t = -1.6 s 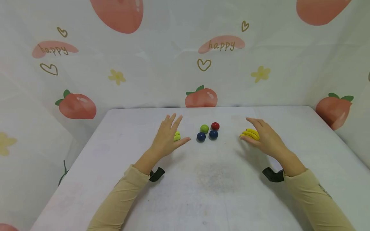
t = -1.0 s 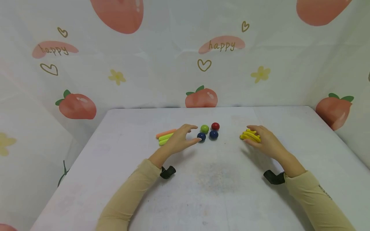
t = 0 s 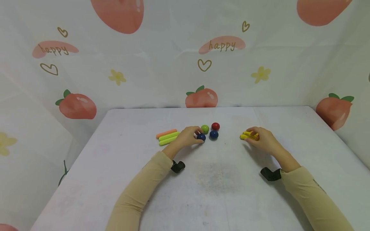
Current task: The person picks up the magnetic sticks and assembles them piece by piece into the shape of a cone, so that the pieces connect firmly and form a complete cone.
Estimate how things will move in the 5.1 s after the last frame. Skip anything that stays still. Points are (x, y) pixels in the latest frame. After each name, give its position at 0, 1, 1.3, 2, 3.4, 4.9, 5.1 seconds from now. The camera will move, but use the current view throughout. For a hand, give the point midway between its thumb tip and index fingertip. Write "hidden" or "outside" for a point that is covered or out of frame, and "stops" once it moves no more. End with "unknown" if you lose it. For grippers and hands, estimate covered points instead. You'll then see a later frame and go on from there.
dark blue magnetic ball: (201, 137) (199, 147) (200, 151) (204, 155) (209, 157) (221, 160) (221, 160)
curved yellow magnetic stick: (247, 137) (242, 143) (234, 147) (220, 157) (215, 172) (207, 164) (207, 164)
left hand: (202, 139) (199, 148) (199, 151) (204, 156) (206, 157) (200, 162) (200, 161)
right hand: (247, 136) (242, 145) (233, 150) (217, 158) (211, 161) (222, 163) (223, 162)

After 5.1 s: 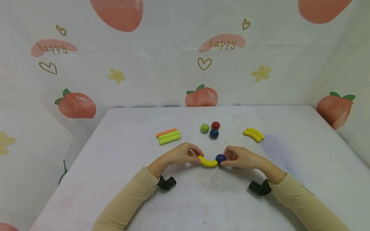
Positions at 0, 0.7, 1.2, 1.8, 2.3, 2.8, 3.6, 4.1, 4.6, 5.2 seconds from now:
curved yellow magnetic stick: (208, 164) (206, 163) (206, 164) (206, 163) (206, 163) (206, 164) (206, 164) (207, 165) (211, 168) (216, 172)
curved yellow magnetic stick: (252, 135) (252, 135) (250, 135) (248, 136) (242, 142) (234, 145) (230, 148) (229, 148) (226, 147) (223, 148)
left hand: (200, 160) (199, 160) (198, 160) (198, 161) (199, 161) (198, 161) (198, 161) (199, 162) (202, 167) (208, 173)
right hand: (223, 162) (250, 134) (251, 136) (248, 138) (241, 144) (233, 146) (227, 147) (226, 147) (222, 146) (220, 150)

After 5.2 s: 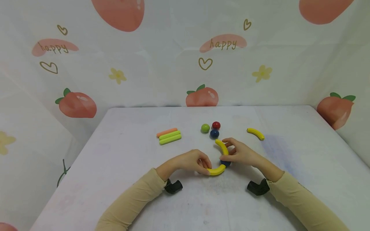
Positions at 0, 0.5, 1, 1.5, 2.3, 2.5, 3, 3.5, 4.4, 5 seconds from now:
dark blue magnetic ball: (225, 162) (229, 159) (232, 159) (232, 159) (232, 159) (232, 159) (232, 159) (232, 159) (231, 161) (224, 169)
dark blue magnetic ball: (214, 133) (214, 133) (214, 133) (214, 133) (212, 139) (209, 141) (208, 148) (210, 149) (209, 148) (211, 146)
curved yellow magnetic stick: (216, 172) (226, 174) (230, 176) (231, 176) (230, 175) (230, 175) (231, 176) (231, 176) (228, 178) (212, 179)
curved yellow magnetic stick: (224, 148) (221, 149) (223, 149) (223, 149) (223, 149) (223, 149) (224, 150) (224, 150) (223, 150) (222, 155)
left hand: (208, 173) (211, 171) (210, 141) (214, 133) (212, 139) (210, 141) (208, 149) (209, 150) stops

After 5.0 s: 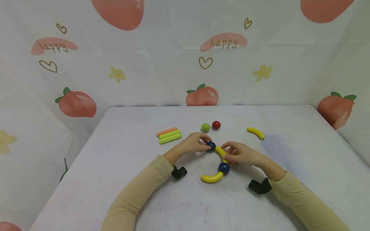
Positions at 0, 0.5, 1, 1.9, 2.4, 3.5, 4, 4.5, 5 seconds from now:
dark blue magnetic ball: (224, 168) (216, 170) (209, 172) (210, 161) (207, 164) (200, 163) stops
dark blue magnetic ball: (211, 146) (214, 147) (218, 149) (229, 149) (228, 152) (225, 159) stops
curved yellow magnetic stick: (212, 179) (201, 175) (194, 169) (198, 155) (197, 156) (197, 150) stops
curved yellow magnetic stick: (223, 155) (222, 158) (221, 165) (224, 162) (221, 165) (214, 169) stops
left hand: (210, 146) (212, 147) (215, 148) (199, 142) (197, 151) (197, 148) stops
right hand: (221, 155) (219, 154) (217, 150) (229, 150) (228, 154) (244, 135) (254, 128) (255, 132) (251, 135)

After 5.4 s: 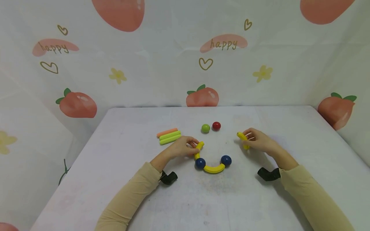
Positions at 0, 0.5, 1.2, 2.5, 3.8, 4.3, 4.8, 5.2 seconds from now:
dark blue magnetic ball: (200, 164) (200, 164) (200, 165) (202, 167) (223, 175) stops
dark blue magnetic ball: (226, 160) (226, 160) (226, 160) (226, 161) (233, 152) (232, 155) stops
curved yellow magnetic stick: (198, 151) (198, 150) (198, 151) (198, 154) (208, 169) stops
curved yellow magnetic stick: (215, 170) (215, 170) (215, 170) (217, 173) (236, 168) stops
curved yellow magnetic stick: (245, 139) (236, 146) (233, 147) (225, 147) (220, 147) stops
left hand: (198, 149) (198, 149) (198, 149) (199, 151) (203, 165) (204, 165) (202, 147) (204, 130)
right hand: (242, 140) (234, 146) (231, 147) (220, 152) (225, 151) stops

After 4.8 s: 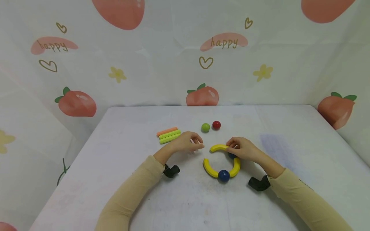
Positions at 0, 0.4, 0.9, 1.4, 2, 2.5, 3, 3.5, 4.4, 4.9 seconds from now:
dark blue magnetic ball: (224, 176) (224, 176) (224, 176) (224, 176) (224, 176) (224, 176) (224, 176) (223, 176) (214, 171) (208, 163)
dark blue magnetic ball: (232, 155) (232, 155) (232, 155) (231, 154) (231, 155) (232, 154) (232, 155) (232, 155) (227, 151) (227, 149)
green magnetic ball: (205, 128) (205, 128) (206, 128) (205, 131) (205, 142) (205, 149) (206, 154) (206, 154) (203, 149) (204, 140)
curved yellow magnetic stick: (208, 169) (208, 169) (208, 169) (209, 170) (209, 169) (209, 169) (209, 170) (207, 169) (201, 163) (199, 153)
curved yellow magnetic stick: (236, 168) (236, 168) (237, 168) (237, 168) (237, 168) (236, 168) (236, 168) (236, 167) (227, 165) (221, 161)
curved yellow magnetic stick: (220, 148) (220, 148) (219, 148) (219, 148) (219, 148) (219, 148) (219, 148) (219, 148) (215, 144) (216, 139)
left hand: (202, 146) (205, 129) (206, 128) (206, 131) (206, 142) (205, 150) (205, 154) (206, 155) (203, 148) (203, 140)

